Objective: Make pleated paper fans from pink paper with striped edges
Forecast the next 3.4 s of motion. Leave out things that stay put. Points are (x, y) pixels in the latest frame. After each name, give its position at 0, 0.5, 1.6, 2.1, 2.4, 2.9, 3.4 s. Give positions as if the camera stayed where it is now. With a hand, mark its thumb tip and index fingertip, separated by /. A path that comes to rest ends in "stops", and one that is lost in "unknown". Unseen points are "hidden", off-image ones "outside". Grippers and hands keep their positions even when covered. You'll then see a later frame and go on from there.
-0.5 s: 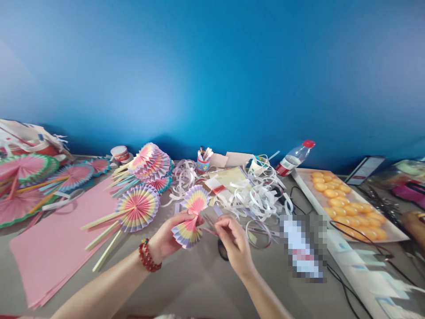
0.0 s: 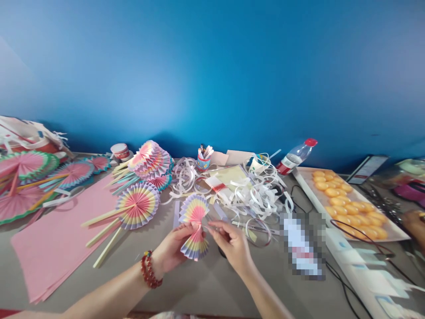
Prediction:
pleated pink paper fan with striped edges: (195, 227) (197, 238) (198, 248) (203, 243) (199, 244) (198, 246) (199, 248)
left hand: (200, 225)/(202, 229) (202, 234)/(205, 234) (195, 246)/(202, 241) (186, 249)/(185, 263) (195, 237)/(195, 239) (197, 237)/(199, 237) (197, 237)/(200, 239)
right hand: (211, 231)/(209, 228) (212, 230)/(211, 238) (214, 242)/(210, 247) (216, 235)/(212, 242) (210, 236)/(205, 241) (204, 236)/(205, 243) (202, 234)/(203, 240)

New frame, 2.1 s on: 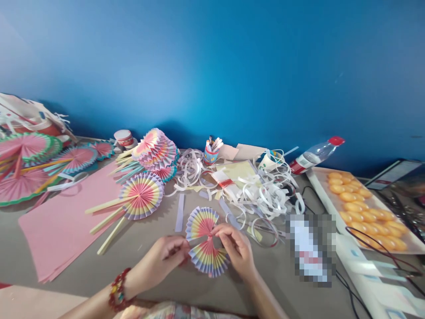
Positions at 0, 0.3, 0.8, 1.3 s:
left hand: (190, 247)/(189, 260) (200, 235)/(200, 237) (202, 233)/(204, 233) (202, 233)/(204, 236)
right hand: (223, 234)/(218, 241) (215, 234)/(210, 239) (210, 233)/(209, 240) (207, 231)/(208, 237)

